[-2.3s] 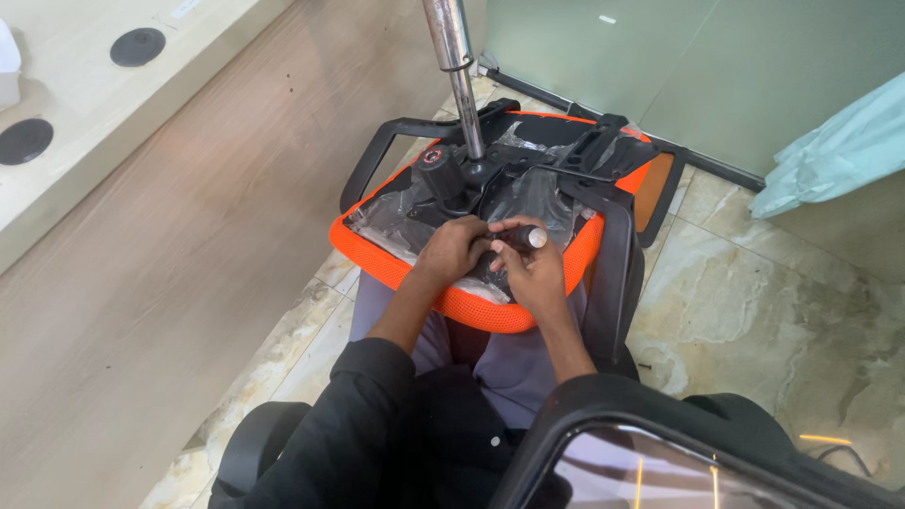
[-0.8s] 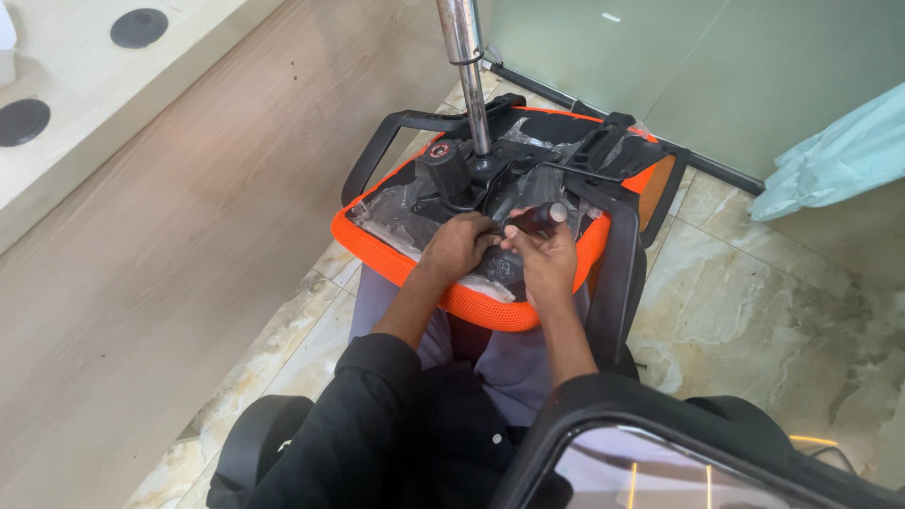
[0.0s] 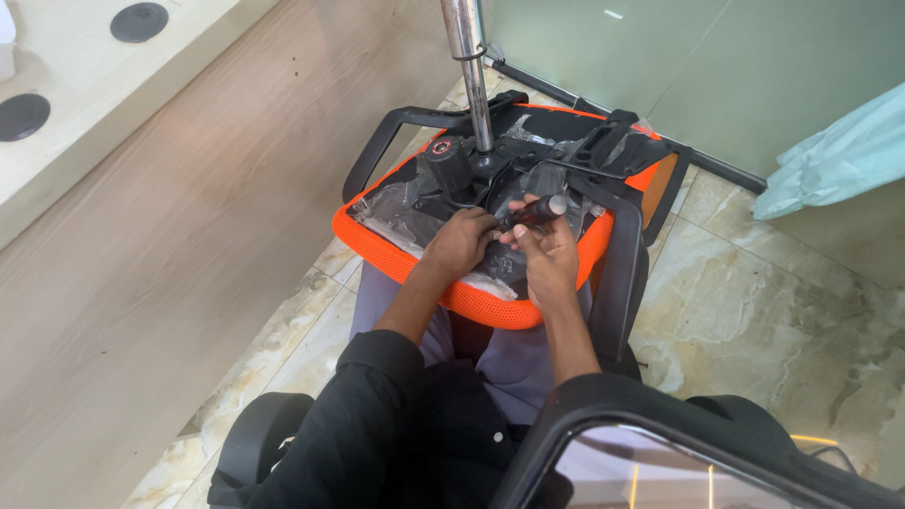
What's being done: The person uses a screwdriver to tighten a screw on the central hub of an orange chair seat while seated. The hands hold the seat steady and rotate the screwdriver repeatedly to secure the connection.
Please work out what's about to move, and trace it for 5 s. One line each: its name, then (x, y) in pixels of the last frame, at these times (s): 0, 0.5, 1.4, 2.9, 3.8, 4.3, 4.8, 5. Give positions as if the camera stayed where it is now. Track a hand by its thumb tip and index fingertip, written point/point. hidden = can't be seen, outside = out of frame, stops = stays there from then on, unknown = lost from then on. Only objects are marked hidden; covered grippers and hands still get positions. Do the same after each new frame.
red and black screwdriver: (523, 218) (526, 225) (527, 215) (532, 217) (492, 256) (503, 252) (551, 255) (528, 246)
orange chair seat with metal post: (491, 202) (491, 202) (491, 202) (497, 209) (533, 208) (542, 208) (549, 206) (557, 213)
left hand: (496, 234)/(497, 228) (493, 237)/(496, 230) (495, 234)/(495, 228) (391, 244)/(374, 228) (442, 260)/(427, 252) (416, 209)/(394, 201) (438, 260)/(393, 256) (449, 275)/(396, 273)
right hand: (517, 229)/(529, 202) (506, 228)/(518, 208) (507, 225)/(523, 208) (509, 222)/(515, 213) (501, 267)/(501, 246) (508, 263)/(511, 243) (551, 261)/(561, 241) (533, 261)/(542, 244)

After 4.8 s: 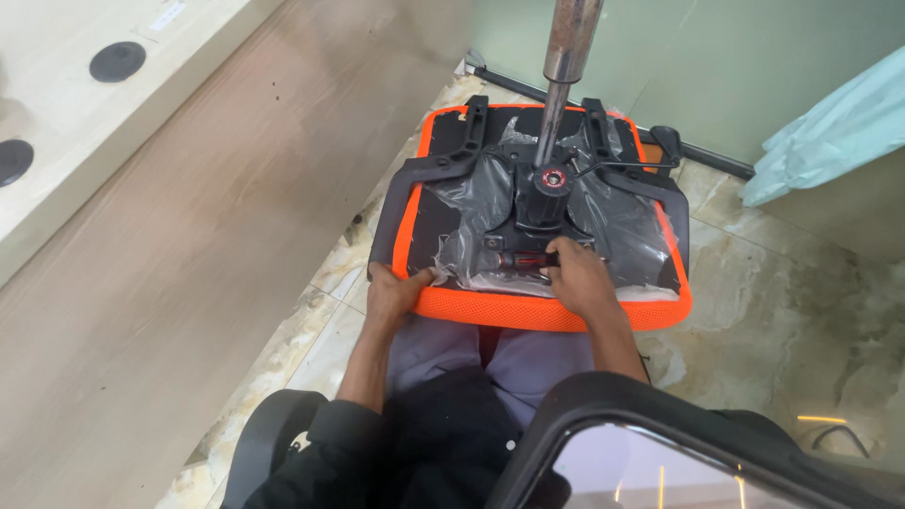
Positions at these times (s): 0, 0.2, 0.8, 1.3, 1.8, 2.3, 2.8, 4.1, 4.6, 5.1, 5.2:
red and black screwdriver: (543, 260) (521, 253) (464, 267) (471, 211) (445, 269) (515, 259) (502, 264) (536, 243) (538, 243) (490, 215) (485, 217)
orange chair seat with metal post: (537, 212) (546, 218) (518, 211) (448, 218) (459, 218) (529, 213) (486, 213) (482, 214) (475, 223) (438, 219) (436, 216)
left hand: (432, 273)/(387, 273) (444, 288)/(392, 290) (417, 254)/(412, 236) (405, 293)/(419, 254) (416, 307)/(429, 260) (468, 280)/(479, 252) (448, 301)/(473, 262) (463, 244)/(449, 234) (455, 251)/(445, 258) (420, 257)/(416, 239) (422, 258)/(424, 235)
right hand: (544, 267)/(552, 246) (526, 267)/(534, 250) (482, 267)/(473, 248) (472, 230)/(467, 218) (436, 283)/(444, 276) (518, 263)/(529, 247) (482, 261)/(491, 239) (516, 239)/(504, 249) (518, 240)/(503, 262) (475, 205)/(468, 212) (473, 207)/(465, 215)

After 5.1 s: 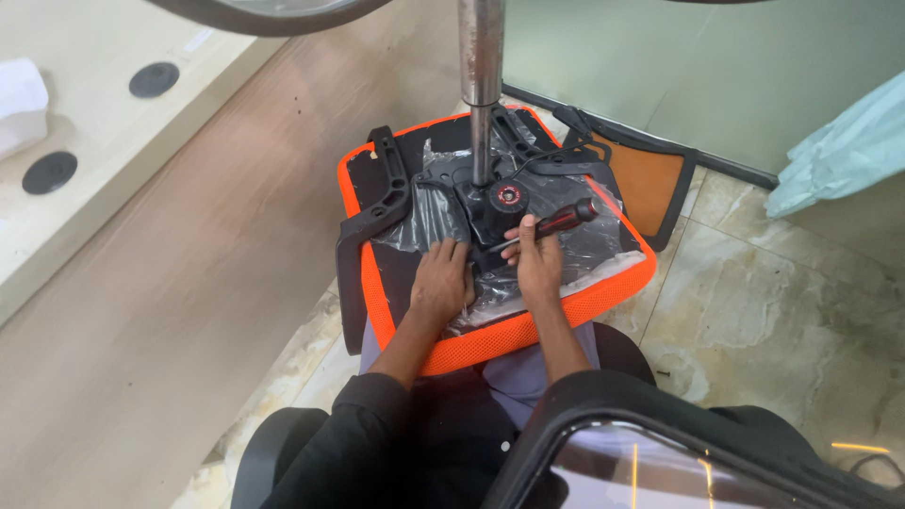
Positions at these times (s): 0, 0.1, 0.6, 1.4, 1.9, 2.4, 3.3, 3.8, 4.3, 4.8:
red and black screwdriver: (543, 229) (538, 231) (513, 239) (506, 238) (507, 245) (510, 244) (522, 239) (513, 240) (500, 238) (503, 237)
left hand: (467, 265)/(465, 247) (470, 266)/(474, 244) (477, 268)/(477, 261) (482, 271)/(481, 256) (484, 272)/(479, 263) (482, 271)/(479, 262) (482, 272)/(484, 260) (476, 271)/(479, 260) (473, 276)/(474, 263) (473, 270)/(467, 265)
right hand: (530, 218)/(519, 224) (527, 220)/(516, 227) (489, 237)/(488, 238) (494, 251)/(500, 227) (490, 254)/(495, 239) (496, 252)/(506, 228) (505, 245)/(518, 226) (494, 247)/(505, 233) (476, 246)/(490, 232) (493, 251)/(492, 227)

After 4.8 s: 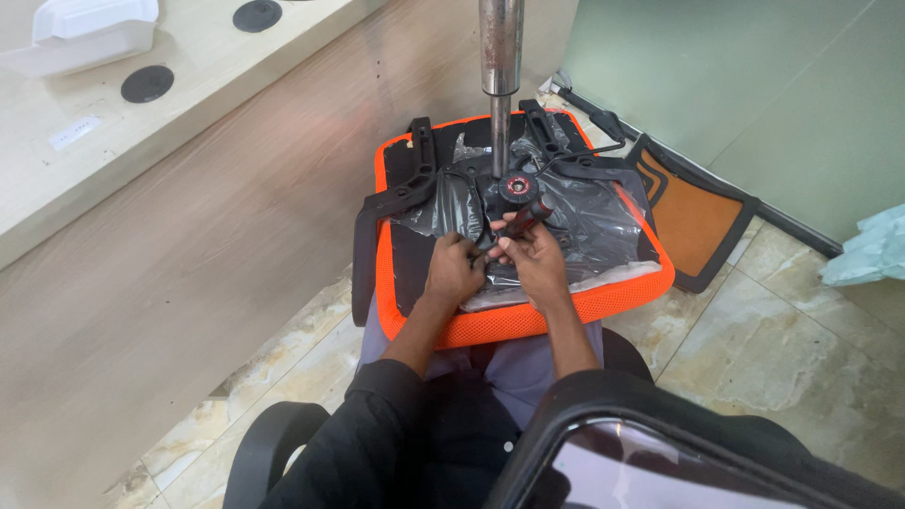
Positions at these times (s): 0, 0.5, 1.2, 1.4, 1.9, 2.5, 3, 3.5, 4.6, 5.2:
right hand: (502, 240)/(505, 218) (510, 244)/(520, 227) (493, 248)/(501, 233) (504, 252)/(505, 229) (501, 253)/(504, 227) (506, 248)/(511, 225) (502, 248)/(505, 227) (502, 243)/(509, 231) (504, 249)/(510, 229) (512, 246)/(521, 222)

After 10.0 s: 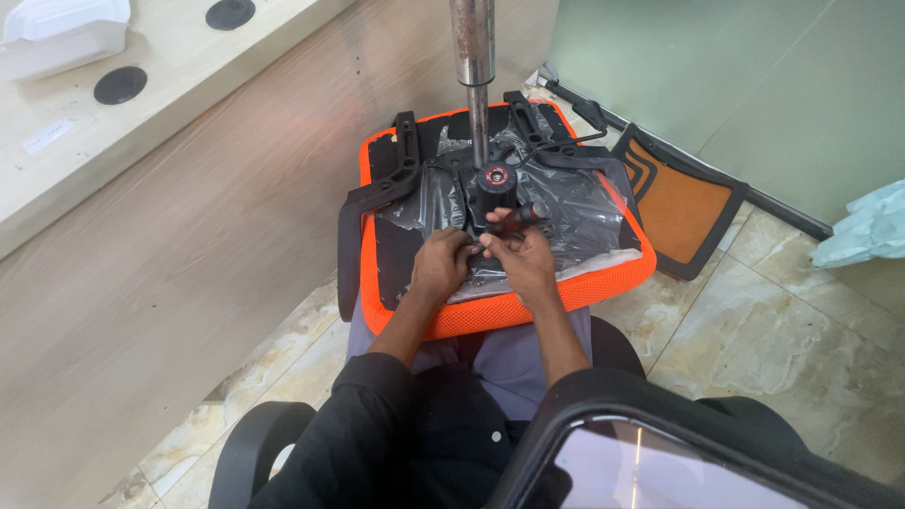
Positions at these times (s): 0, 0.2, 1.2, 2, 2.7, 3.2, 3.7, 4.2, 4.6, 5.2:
right hand: (488, 238)/(498, 215) (493, 231)/(499, 218) (496, 235)/(503, 210) (482, 235)/(495, 234) (491, 238)/(501, 222) (483, 234)/(494, 209) (485, 235)/(494, 220) stops

